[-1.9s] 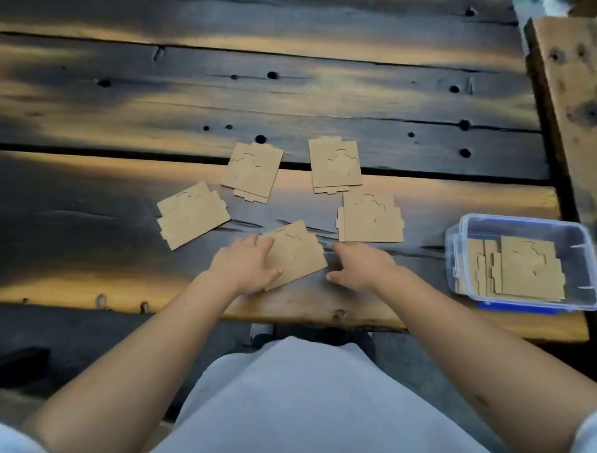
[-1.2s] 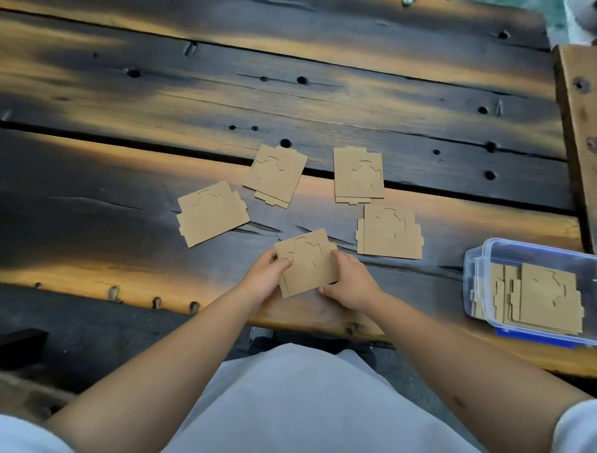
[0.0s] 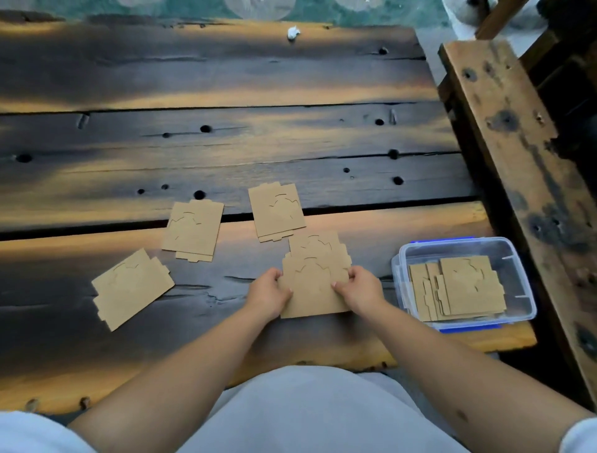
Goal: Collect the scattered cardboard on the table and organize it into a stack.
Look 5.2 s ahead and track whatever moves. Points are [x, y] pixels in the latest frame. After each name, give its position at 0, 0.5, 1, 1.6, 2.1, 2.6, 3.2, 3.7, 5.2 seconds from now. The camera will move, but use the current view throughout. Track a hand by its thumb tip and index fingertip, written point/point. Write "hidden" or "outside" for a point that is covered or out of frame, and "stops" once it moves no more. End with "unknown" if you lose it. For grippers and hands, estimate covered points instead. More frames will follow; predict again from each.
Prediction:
brown die-cut cardboard piece: [313, 286] [320, 262] [321, 267] [260, 293] [165, 316] [132, 302] [133, 296] [142, 301] [196, 235]
left hand: [290, 288]/[287, 280] [302, 266]/[300, 254] [306, 267]/[299, 255] [238, 298]/[231, 298] [141, 327]/[139, 331] [109, 316]/[96, 320] [116, 306]/[96, 300] [121, 307]/[99, 302] [173, 230]/[170, 216]
right hand: [333, 282]/[340, 280] [340, 256]/[349, 250] [333, 267]/[351, 252] [275, 291]/[287, 272] [178, 307]/[190, 286] [147, 289]/[156, 271] [154, 284]/[162, 262] [165, 298]/[169, 278] [213, 238]/[224, 225]

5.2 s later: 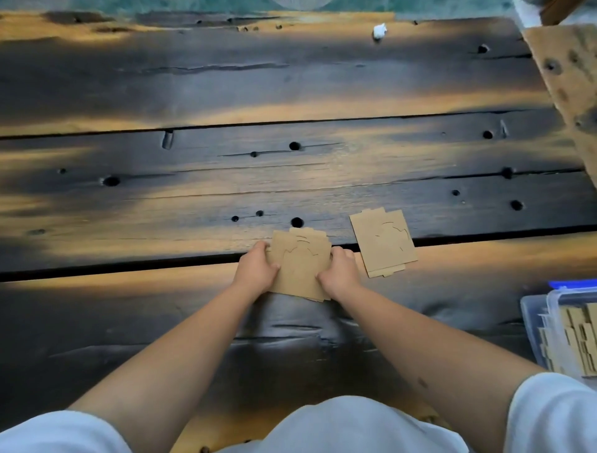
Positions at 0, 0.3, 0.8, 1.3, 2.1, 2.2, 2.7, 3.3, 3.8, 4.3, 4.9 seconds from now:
brown die-cut cardboard piece: [299, 268] [296, 267] [309, 287] [363, 320] [398, 277] [397, 269] [389, 252] [394, 276] [390, 342] [364, 388] [360, 383]
brown die-cut cardboard piece: [304, 235] [301, 231] [314, 247] hidden hidden hidden hidden hidden hidden hidden hidden
brown die-cut cardboard piece: [383, 242] [383, 242] [383, 242] [383, 242] [383, 242] [383, 242] [383, 242] [379, 228] [370, 301] [347, 358] [346, 354]
left hand: [277, 264]/[269, 246] [275, 265]/[265, 244] [290, 290]/[279, 269] [340, 323]/[328, 299] [379, 277]/[362, 261] [377, 271]/[359, 255] [371, 253]/[356, 241] [373, 277]/[364, 260] [365, 350]/[359, 312] [337, 391]/[338, 361] [336, 389]/[342, 364]
right hand: [319, 272]/[327, 257] [318, 269]/[323, 250] [326, 289]/[334, 265] [383, 326]/[394, 300] [417, 278]/[422, 258] [415, 269]/[422, 251] [405, 251]/[409, 234] [411, 277]/[415, 254] [409, 347]/[403, 318] [386, 391]/[379, 367] [375, 390]/[379, 361]

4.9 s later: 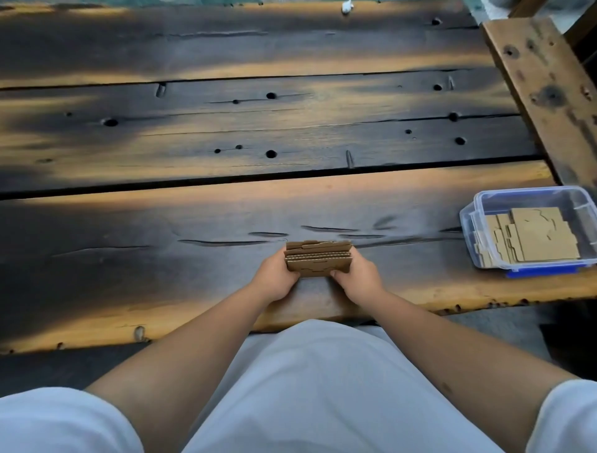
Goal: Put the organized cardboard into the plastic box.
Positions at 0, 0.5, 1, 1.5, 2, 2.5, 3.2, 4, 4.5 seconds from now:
brown die-cut cardboard piece: [318, 267] [314, 267] [320, 268] [321, 267] [303, 269] hidden hidden hidden hidden
brown die-cut cardboard piece: hidden hidden [322, 246] [352, 223] [357, 261] [331, 270] [318, 270] stops
brown die-cut cardboard piece: [307, 245] [310, 244] [307, 244] [304, 245] [302, 249] [314, 250] [315, 252] [331, 247] [308, 247]
left hand: [298, 271]/[303, 253] [297, 273]/[304, 259] [298, 274]/[308, 261] [298, 273]/[306, 261] [298, 273]/[307, 260] [295, 273]/[307, 260] [303, 278]/[307, 258] [301, 277]/[296, 274] [303, 279]/[292, 268]
right hand: [331, 272]/[335, 251] [329, 253]/[333, 232] [345, 238]/[349, 238] [392, 219]/[398, 219] [393, 261]/[388, 253] [354, 272]/[366, 270] [331, 273]/[345, 268] [360, 251]/[358, 249] [319, 237]/[316, 236]

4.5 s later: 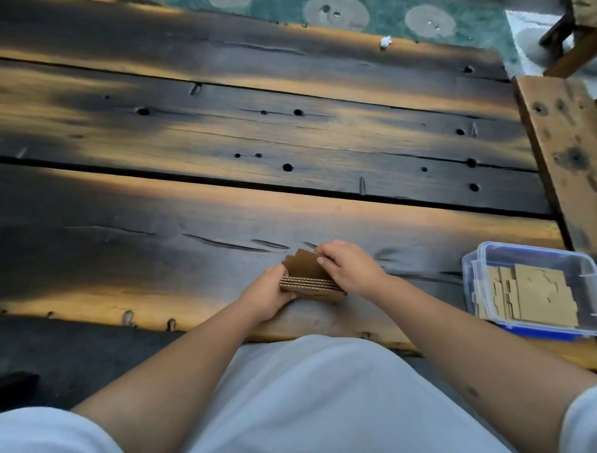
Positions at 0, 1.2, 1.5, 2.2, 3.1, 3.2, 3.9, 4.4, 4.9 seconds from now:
brown die-cut cardboard piece: [312, 290] [314, 289] [312, 289] [310, 285] [303, 263] [300, 263] [297, 274] [330, 285] [445, 289]
left hand: [296, 295]/[286, 283] [296, 290]/[286, 283] [295, 289]/[286, 280] [288, 288]/[288, 276] [280, 268]/[275, 261] [278, 268]/[273, 260] [273, 274]/[270, 266] [309, 282]/[305, 275] [425, 286]/[414, 277]
right hand: [319, 257]/[315, 255] [327, 296]/[340, 256] [332, 305]/[344, 271] [333, 291]/[341, 283] [328, 266]/[333, 257] [325, 267]/[331, 258] [317, 288]/[325, 274] [348, 299]/[358, 288] [463, 303]/[472, 294]

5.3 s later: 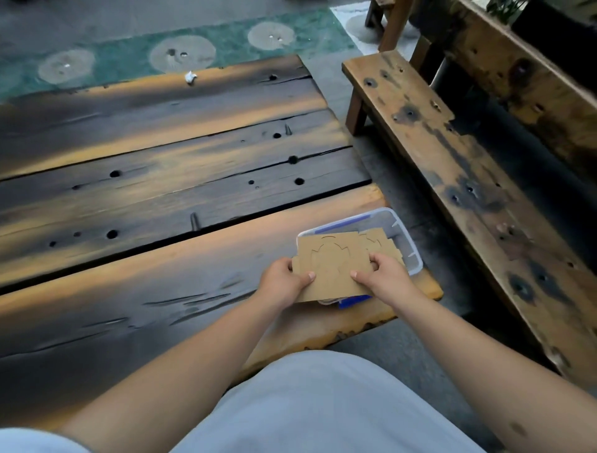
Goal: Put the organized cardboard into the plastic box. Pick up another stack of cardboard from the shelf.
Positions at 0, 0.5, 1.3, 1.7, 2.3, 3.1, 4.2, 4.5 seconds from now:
brown die-cut cardboard piece: [332, 266] [365, 250] [359, 256] [353, 258] [353, 262] [356, 264] [324, 276] [324, 276]
left hand: [314, 270]/[303, 267] [348, 258]/[332, 248] [346, 269]/[324, 252] [341, 265]/[320, 248] [339, 263]/[330, 258] [341, 265]/[340, 261] [271, 249]/[241, 213] [230, 257]/[200, 212]
right hand: [350, 271]/[356, 261] [379, 256]/[386, 244] [380, 256]/[384, 245] [365, 266]/[376, 244] [361, 260]/[370, 243] [360, 266]/[364, 258] [297, 251]/[303, 206] [263, 258]/[276, 202]

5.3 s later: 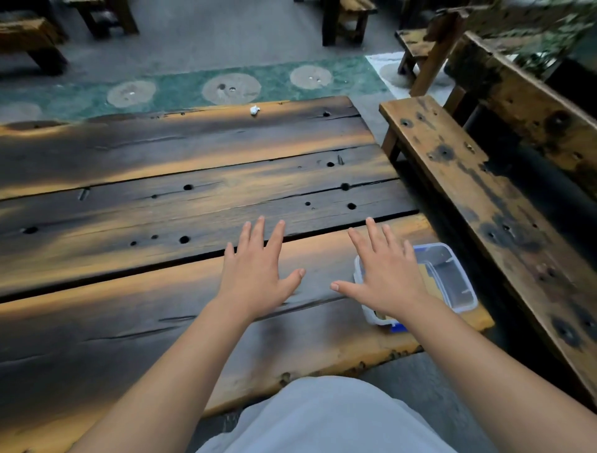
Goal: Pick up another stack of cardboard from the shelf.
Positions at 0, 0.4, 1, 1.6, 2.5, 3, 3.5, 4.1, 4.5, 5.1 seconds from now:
left hand: [301, 267]/[279, 219] [333, 277]/[317, 223] [502, 338]/[498, 270] outside unknown
right hand: [332, 282]/[353, 227] [356, 297]/[390, 245] [521, 357]/[578, 309] outside unknown

